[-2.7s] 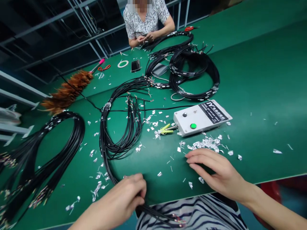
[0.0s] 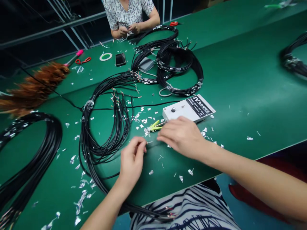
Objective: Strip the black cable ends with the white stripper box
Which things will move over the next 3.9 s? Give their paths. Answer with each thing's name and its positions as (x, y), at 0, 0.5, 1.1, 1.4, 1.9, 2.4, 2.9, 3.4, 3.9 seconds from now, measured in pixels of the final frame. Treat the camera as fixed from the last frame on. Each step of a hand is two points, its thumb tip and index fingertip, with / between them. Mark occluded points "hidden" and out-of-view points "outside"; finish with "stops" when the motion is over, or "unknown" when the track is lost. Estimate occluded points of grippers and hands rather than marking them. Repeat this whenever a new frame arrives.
thin black cable: (109, 177) (106, 170) (109, 169) (108, 170) (110, 169) (83, 176) (72, 153) hidden hidden
thin black cable: hidden hidden hidden hidden hidden hidden hidden (98, 188) (114, 168)
left hand: (146, 143)/(148, 147) (145, 130)/(145, 133) (146, 129)/(147, 133) (145, 129)/(146, 132) (146, 129)/(146, 132) (134, 132)/(133, 132) (113, 130)/(111, 127) (122, 204)/(131, 208) (154, 171)/(156, 171)
right hand: (157, 138)/(159, 137) (160, 121)/(161, 126) (159, 122)/(160, 126) (158, 125)/(159, 125) (185, 133)/(186, 133) (184, 141)/(182, 141) (178, 160)/(173, 159) (175, 160)/(168, 159) (177, 154)/(171, 150)

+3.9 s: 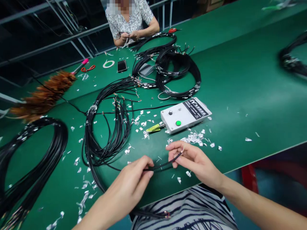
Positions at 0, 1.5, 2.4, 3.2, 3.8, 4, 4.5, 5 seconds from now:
thin black cable: (113, 167) (115, 184) (115, 187) (107, 163) (109, 162) stops
left hand: (150, 172)/(153, 171) (161, 151)/(162, 149) (149, 151)/(155, 155) (142, 136)/(140, 140) (146, 131)/(144, 134) stops
right hand: (172, 154)/(166, 151) (153, 154)/(158, 153) (155, 150)/(155, 155) (157, 128)/(154, 128) (157, 126)/(158, 130) (157, 126)/(158, 129) (157, 126)/(158, 129) (181, 128)/(178, 129)

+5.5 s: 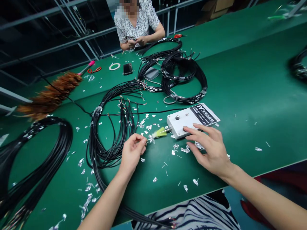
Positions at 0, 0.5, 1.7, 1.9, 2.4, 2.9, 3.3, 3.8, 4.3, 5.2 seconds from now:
thin black cable: (108, 167) (111, 167) (112, 165) (113, 166) (113, 166) (75, 108) (149, 123) stops
thin black cable: hidden hidden hidden hidden hidden hidden (98, 190) (120, 179) (114, 186) (119, 187)
left hand: (149, 138)/(144, 141) (154, 144)/(150, 148) (154, 134)/(150, 137) (153, 134)/(149, 137) (151, 136)/(148, 138) (98, 119)/(94, 127) (115, 219)/(122, 223) (154, 208)/(166, 209) (165, 175)/(162, 183) (162, 162)/(167, 166)
right hand: (187, 141)/(184, 141) (163, 139)/(163, 142) (163, 130)/(164, 134) (168, 129)/(166, 128) (195, 135)/(190, 140) (192, 153)/(187, 154) (184, 160)/(177, 162) (183, 163)/(177, 162) (178, 166)/(172, 165) (163, 161)/(165, 160)

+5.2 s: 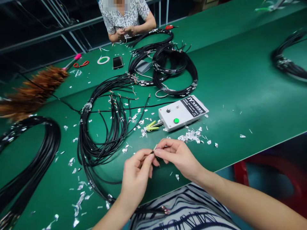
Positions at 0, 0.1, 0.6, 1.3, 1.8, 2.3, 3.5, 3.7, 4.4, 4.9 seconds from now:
thin black cable: (108, 182) (110, 185) (110, 183) (109, 188) (98, 178) (99, 172) (98, 164) hidden hidden hidden
thin black cable: hidden hidden hidden hidden hidden hidden hidden hidden (88, 190) (104, 176)
left hand: (153, 155)/(158, 159) (151, 156)/(155, 156) (153, 149)/(153, 151) (147, 152)/(153, 155) (140, 131)/(140, 135) (144, 129)/(142, 132) (97, 104)/(97, 110) unknown
right hand: (152, 153)/(156, 153) (151, 154)/(155, 153) (149, 155)/(155, 155) (152, 150)/(156, 154) (154, 124)/(156, 127) (155, 123)/(156, 126) (180, 140)/(176, 141) (180, 144)/(174, 144) (173, 152)/(168, 153) (165, 153)/(161, 145)

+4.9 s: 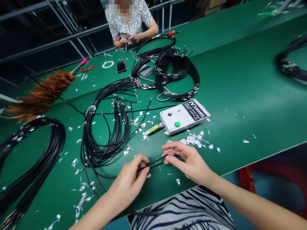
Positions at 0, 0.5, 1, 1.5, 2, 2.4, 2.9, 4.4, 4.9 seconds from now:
thin black cable: (106, 177) (114, 173) (112, 174) (112, 175) (112, 181) (113, 183) (107, 180) (102, 167) (99, 171)
left hand: (147, 166)/(149, 166) (162, 151)/(161, 155) (159, 152)/(158, 157) (156, 150)/(155, 146) (157, 150)/(155, 154) (149, 156)/(154, 158) (149, 152)/(152, 158) (146, 131)/(145, 134) (145, 131)/(145, 135)
right hand: (166, 157)/(162, 149) (166, 149)/(164, 145) (157, 145)/(158, 148) (154, 147)/(157, 151) (158, 154)/(160, 159) (158, 154)/(159, 159) (152, 152)/(156, 156) (157, 124)/(158, 129) (161, 125)/(157, 123)

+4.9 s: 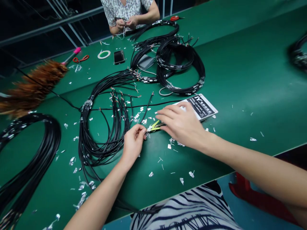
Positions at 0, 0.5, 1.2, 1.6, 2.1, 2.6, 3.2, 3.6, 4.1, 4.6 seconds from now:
thin black cable: (97, 177) (97, 177) (140, 166) (126, 140) (135, 146) stops
thin black cable: hidden hidden hidden hidden (135, 189) (130, 169) (119, 174) (116, 180) (113, 185) (107, 190)
left hand: (147, 129)/(147, 133) (145, 130)/(144, 133) (136, 168)/(138, 170) (118, 135)/(118, 139) (128, 187)/(133, 192) (116, 182)/(118, 179) (173, 158)/(174, 168) (178, 166)/(173, 175) (169, 160)/(161, 166) (156, 157)/(151, 163)
right hand: (164, 122)/(160, 120) (192, 131)/(188, 135) (159, 143)/(159, 147) (170, 148)/(167, 142) (173, 155)/(166, 153) (178, 164)/(166, 164) (190, 150)/(186, 152) (178, 154)/(172, 158) (164, 158)/(163, 154) (161, 152)/(159, 150)

